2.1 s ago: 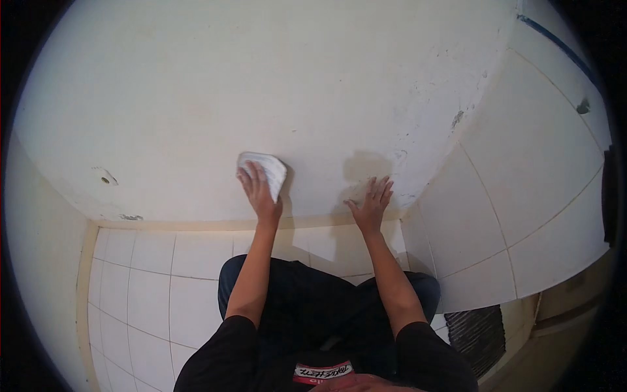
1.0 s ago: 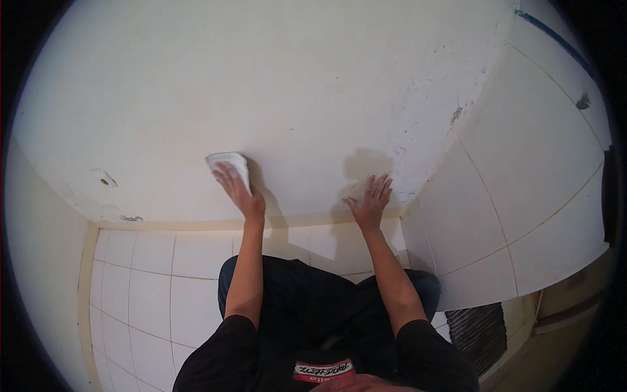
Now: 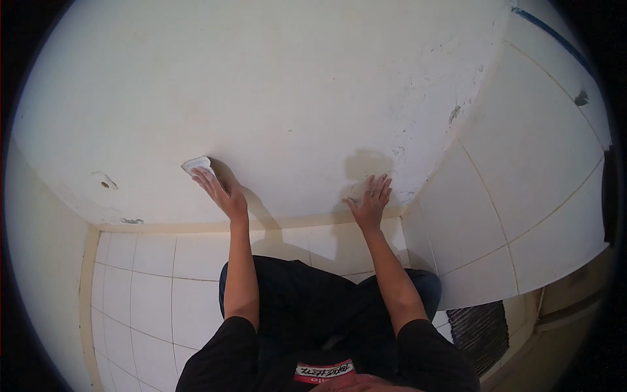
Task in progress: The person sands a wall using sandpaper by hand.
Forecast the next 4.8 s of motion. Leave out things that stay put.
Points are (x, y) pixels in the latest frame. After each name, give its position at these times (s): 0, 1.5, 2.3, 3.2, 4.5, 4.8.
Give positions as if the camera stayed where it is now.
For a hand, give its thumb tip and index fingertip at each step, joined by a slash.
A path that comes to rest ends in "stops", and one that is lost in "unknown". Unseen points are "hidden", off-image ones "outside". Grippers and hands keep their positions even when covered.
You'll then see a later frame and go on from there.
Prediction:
folded white sandpaper sheet: (200, 170) (269, 170) (226, 164) (303, 179) (250, 166) (194, 175)
left hand: (227, 186)/(202, 166) (275, 186)/(262, 160) (241, 181)/(222, 158) (306, 191)/(306, 169) (257, 180)/(248, 155) (222, 188)/(197, 169)

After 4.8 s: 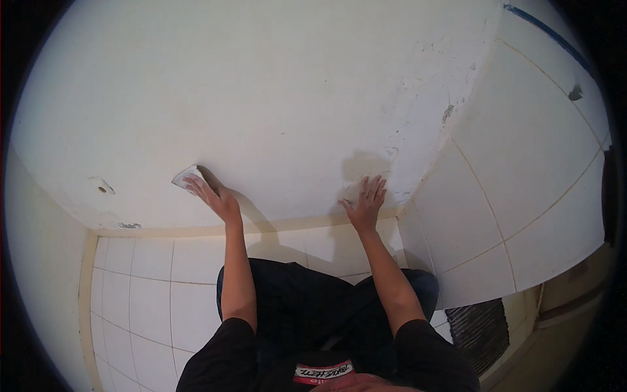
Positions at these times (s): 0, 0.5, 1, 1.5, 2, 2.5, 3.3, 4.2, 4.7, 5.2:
folded white sandpaper sheet: (190, 178) (315, 190) (197, 175) (250, 180) (289, 185) (191, 178) (242, 171) (312, 191) (195, 177) (268, 167)
left hand: (218, 191)/(193, 173) (316, 205)/(319, 181) (222, 187)/(200, 170) (264, 193)/(247, 171) (289, 198)/(285, 175) (218, 192)/(192, 173) (250, 189)/(241, 161) (312, 206)/(312, 182) (224, 189)/(199, 171) (274, 185)/(262, 157)

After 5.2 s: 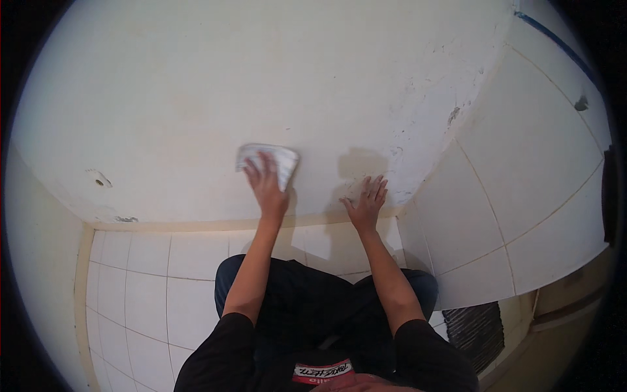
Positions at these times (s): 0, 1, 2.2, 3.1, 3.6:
folded white sandpaper sheet: (269, 163) (209, 167) (241, 155) (193, 163) (300, 174)
left hand: (275, 181)/(264, 153) (232, 183)/(206, 162) (258, 175)/(239, 145) (220, 183)/(195, 158) (300, 193)/(301, 164)

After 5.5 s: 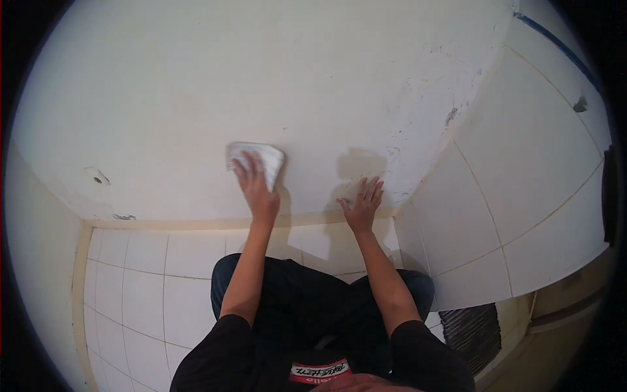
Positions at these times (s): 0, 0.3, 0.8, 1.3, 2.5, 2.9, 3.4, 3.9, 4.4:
folded white sandpaper sheet: (258, 161) (295, 172) (299, 173) (303, 174) (318, 190) (316, 198) (363, 105) (354, 96) (381, 70)
left hand: (264, 182)/(255, 151) (291, 190)/(297, 162) unknown

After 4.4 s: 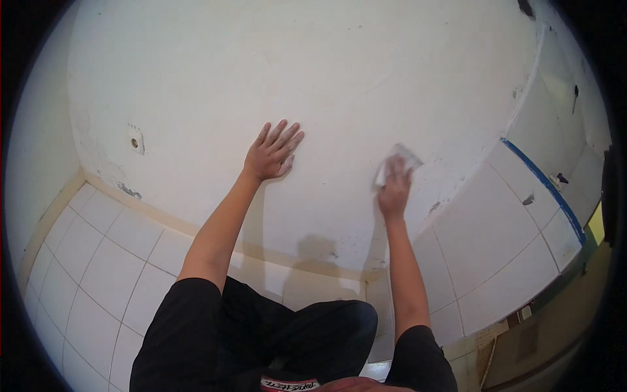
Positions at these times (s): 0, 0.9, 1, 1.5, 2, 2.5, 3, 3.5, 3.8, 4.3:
folded white sandpaper sheet: (398, 165) (387, 183) (374, 175) (360, 187) (344, 187) (384, 182) (333, 198) (376, 219) (362, 219) (337, 224)
right hand: (386, 182)/(387, 158) (375, 200)/(375, 177) (364, 193)/(364, 169) (358, 204)/(350, 183) (341, 205)/(334, 183) (373, 202)/(382, 176) (330, 219)/(324, 193) (354, 224)/(370, 208) (343, 223)/(359, 210) (325, 236)/(328, 217)

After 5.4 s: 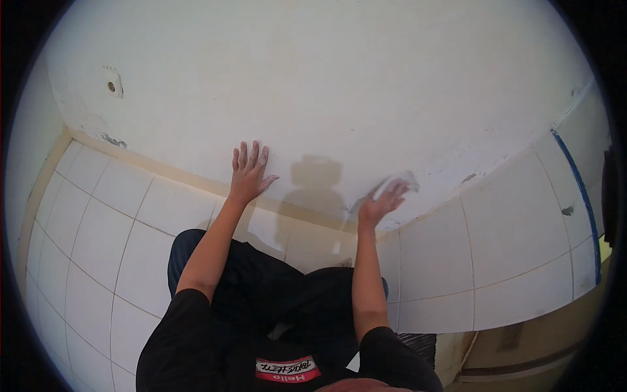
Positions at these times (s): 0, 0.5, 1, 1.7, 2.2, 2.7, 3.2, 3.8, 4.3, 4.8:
folded white sandpaper sheet: (398, 186) (328, 182) (398, 189) (357, 182) (349, 183) (375, 181) (307, 189) (362, 184) (308, 189) (373, 184)
right hand: (372, 191)/(393, 175) (321, 202)/(322, 177) (375, 196)/(397, 179) (342, 196)/(352, 173) (333, 199)/(344, 175) (356, 197)/(374, 174) (315, 207)/(308, 182) (348, 201)/(363, 176) (314, 208)/(307, 184) (356, 202)/(375, 178)

